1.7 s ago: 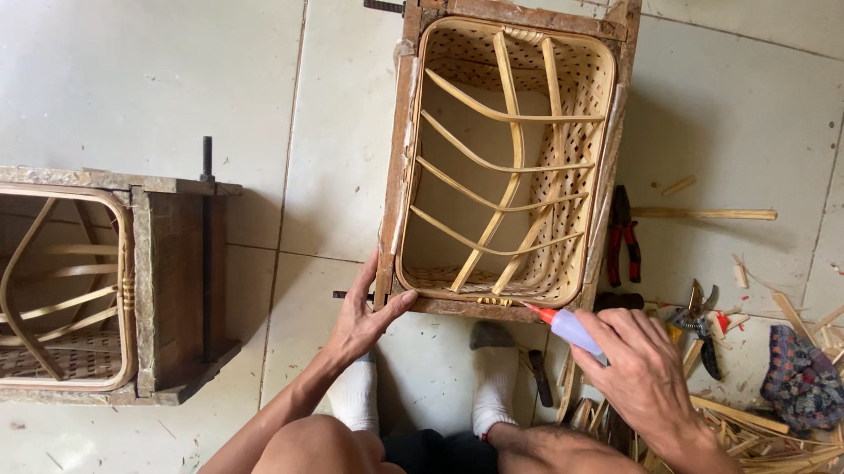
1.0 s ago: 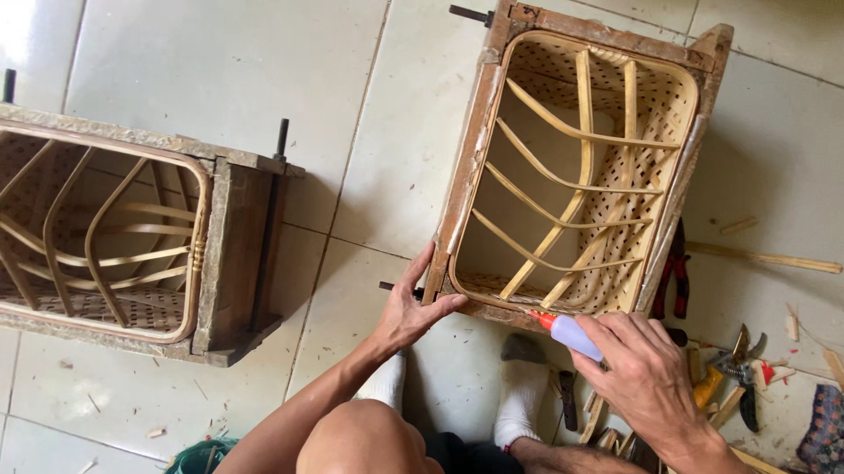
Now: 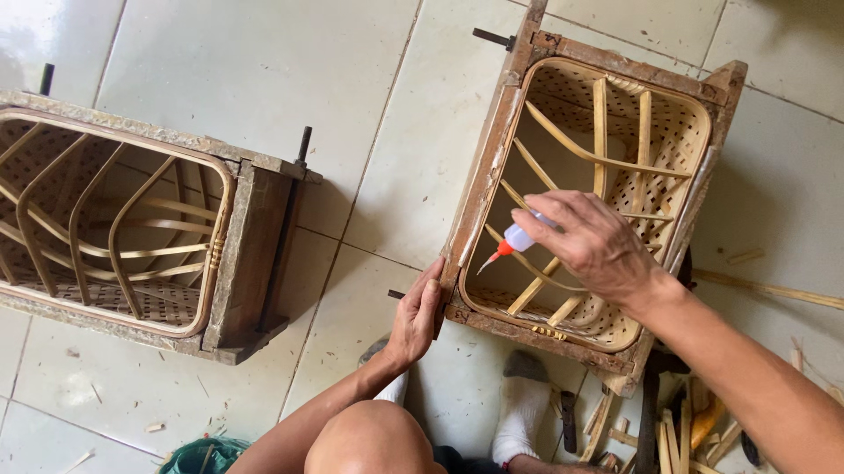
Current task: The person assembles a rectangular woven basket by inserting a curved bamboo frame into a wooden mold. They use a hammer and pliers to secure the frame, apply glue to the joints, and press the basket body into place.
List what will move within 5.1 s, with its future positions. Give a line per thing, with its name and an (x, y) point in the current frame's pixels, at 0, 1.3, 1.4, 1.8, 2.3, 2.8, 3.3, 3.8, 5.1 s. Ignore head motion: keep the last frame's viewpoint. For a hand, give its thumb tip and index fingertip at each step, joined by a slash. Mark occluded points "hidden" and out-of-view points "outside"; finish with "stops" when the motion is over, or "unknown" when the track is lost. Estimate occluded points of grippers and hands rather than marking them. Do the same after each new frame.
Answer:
wooden mold with woven basket: (589, 201) (589, 201) (589, 201) (589, 201) (589, 201) (574, 213) (579, 229) outside (587, 202)
small glue bottle with red nozzle: (520, 236) (543, 142) (586, 119) (815, 213) (804, 257) (830, 237) stops
left hand: (434, 282)/(442, 259) (436, 282)/(440, 258) (434, 284)/(438, 259) (416, 237)/(432, 236) (478, 106)/(472, 126) (481, 55)/(502, 78) (516, 36)/(538, 55) (530, 48)/(573, 21) (440, 336)/(438, 312)
right hand: (543, 230)/(520, 212) (557, 138)/(551, 124) (589, 126)/(588, 108) (766, 221)/(781, 218) (772, 252)/(792, 255) (769, 248)/(795, 248) (722, 141)/(685, 162) outside (666, 395)/(676, 385)

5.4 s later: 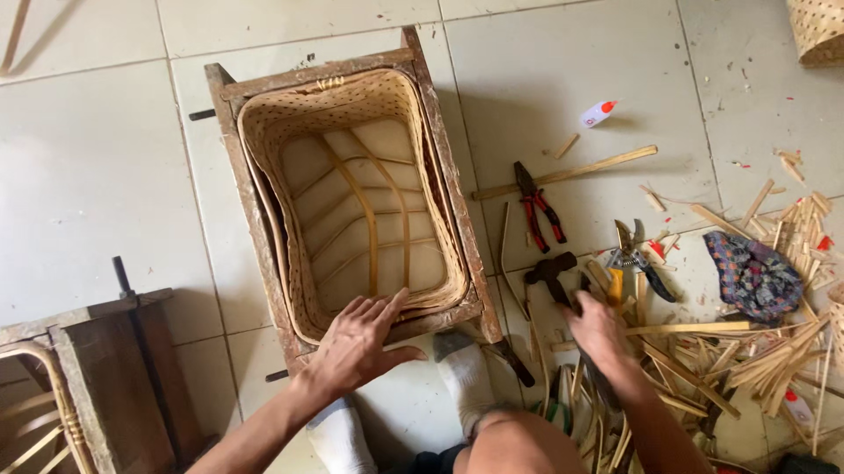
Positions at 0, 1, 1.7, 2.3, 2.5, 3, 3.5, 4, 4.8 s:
knife with long wooden handle: (600, 329) (609, 347) (678, 335) (585, 348) (580, 327) (574, 316) (586, 351) (590, 361) (569, 345)
left hand: (415, 352)/(398, 285) (413, 340)/(399, 296) (429, 329)/(440, 286) (432, 323)/(440, 287) stops
right hand: (570, 311)/(578, 294) (589, 330)/(602, 326) (658, 308)/(660, 305) (534, 336)/(503, 296) (527, 323)/(499, 293) (529, 300)/(499, 285) (534, 328)/(508, 293) (541, 321)/(541, 314) (520, 307)/(522, 308)

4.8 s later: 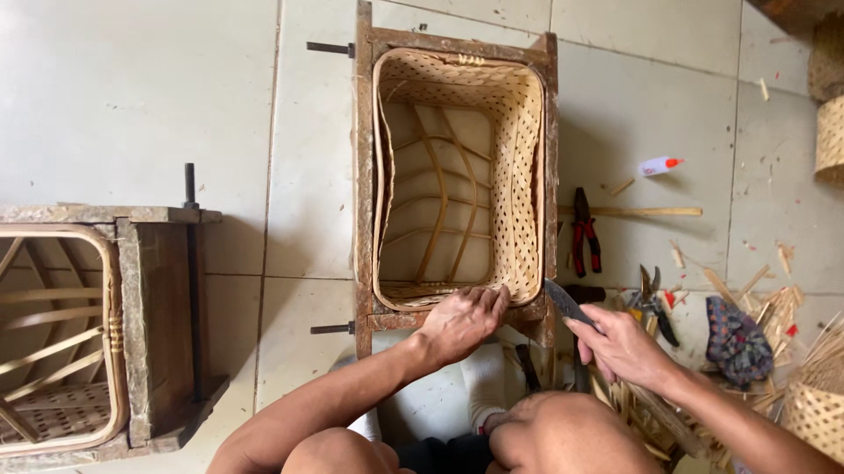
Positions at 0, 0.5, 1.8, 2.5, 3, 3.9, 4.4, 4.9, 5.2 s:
wooden mold with woven basket: (458, 178) (458, 178) (464, 184) (466, 185) (465, 184) (471, 178) (468, 175) (462, 184) (454, 198)
knife with long wooden handle: (622, 369) (619, 361) (508, 369) (446, 147) (342, 125) (503, 381) (498, 378) (586, 226) (594, 90)
left hand: (479, 316)/(500, 284) (383, 284)/(382, 245) (400, 298)/(358, 252) (406, 280)/(353, 243) (397, 291)/(354, 245) (418, 274)/(362, 224) (409, 283)/(361, 227) (412, 252)/(346, 204) (391, 178)/(332, 146)
right hand: (571, 325)/(565, 325) (561, 350)/(538, 303) (467, 360)/(443, 317) (421, 204)/(410, 185) (364, 157)/(373, 159) (441, 359)/(429, 319) (452, 365)/(435, 318) (535, 228)/(508, 206) (552, 90)/(548, 89)

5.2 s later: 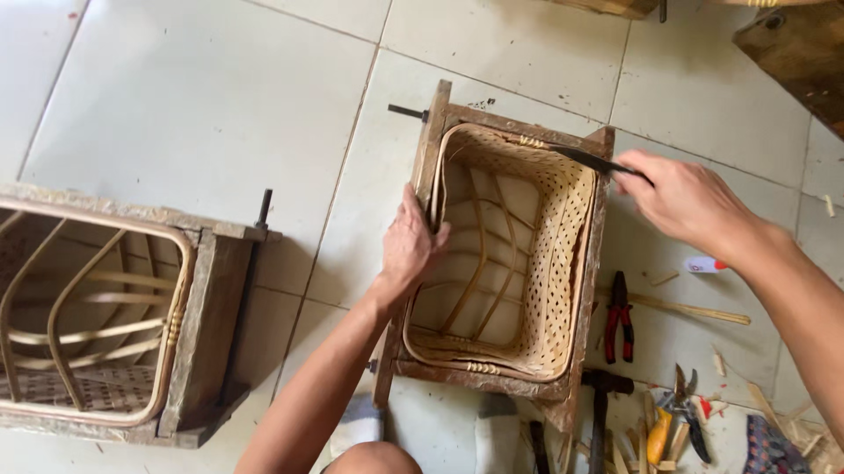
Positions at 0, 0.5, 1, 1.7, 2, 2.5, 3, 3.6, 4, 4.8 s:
wooden mold with woven basket: (498, 250) (498, 250) (498, 250) (502, 244) (501, 245) (503, 245) (511, 237) (503, 250) stops
knife with long wooden handle: (659, 184) (580, 98) (529, 70) (567, 95) (531, 74) (409, 61) (545, 121) (698, 190) (692, 145) (686, 122)
left hand: (448, 221)/(402, 182) (443, 225)/(405, 178) (441, 234)/(439, 173) (450, 231)/(439, 175) (447, 232)/(440, 176) (468, 216)/(401, 175) (442, 214)/(413, 179) (548, 181)/(540, 105) (565, 178)/(530, 144) (558, 172)/(531, 139)
right hand: (620, 176)/(615, 174) (531, 109)/(540, 123) (508, 94)/(513, 87) (523, 119)/(495, 121) (495, 123)/(489, 116) (419, 104)/(433, 109) (531, 59)/(542, 61) (642, 176)/(637, 174) (646, 148)/(654, 160) (629, 144)/(631, 145)

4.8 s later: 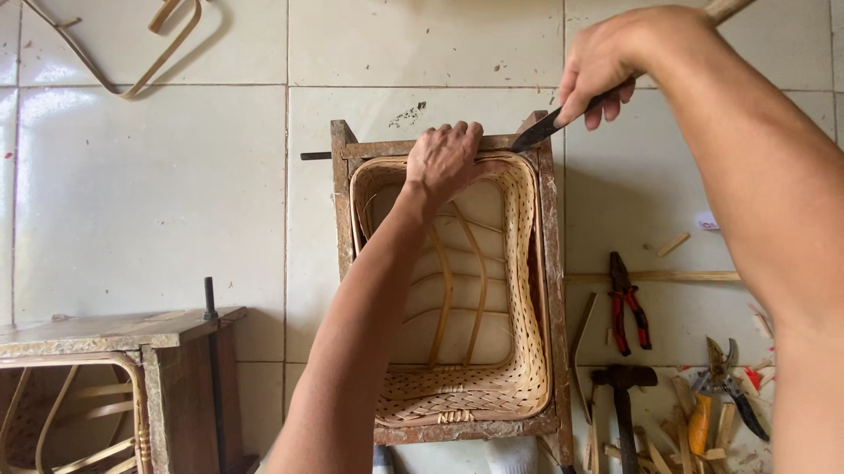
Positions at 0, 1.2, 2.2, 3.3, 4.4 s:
knife with long wooden handle: (626, 76) (684, 180) (643, 206) outside (707, 468)
left hand: (503, 170)/(468, 138) (556, 267)/(514, 233) (545, 268)/(531, 260) (466, 435)/(482, 390) (464, 436)/(474, 385)
right hand: (563, 123)/(572, 120) (603, 186)/(609, 181) (570, 194)/(586, 196) outside/(594, 438) (689, 453)/(707, 419)

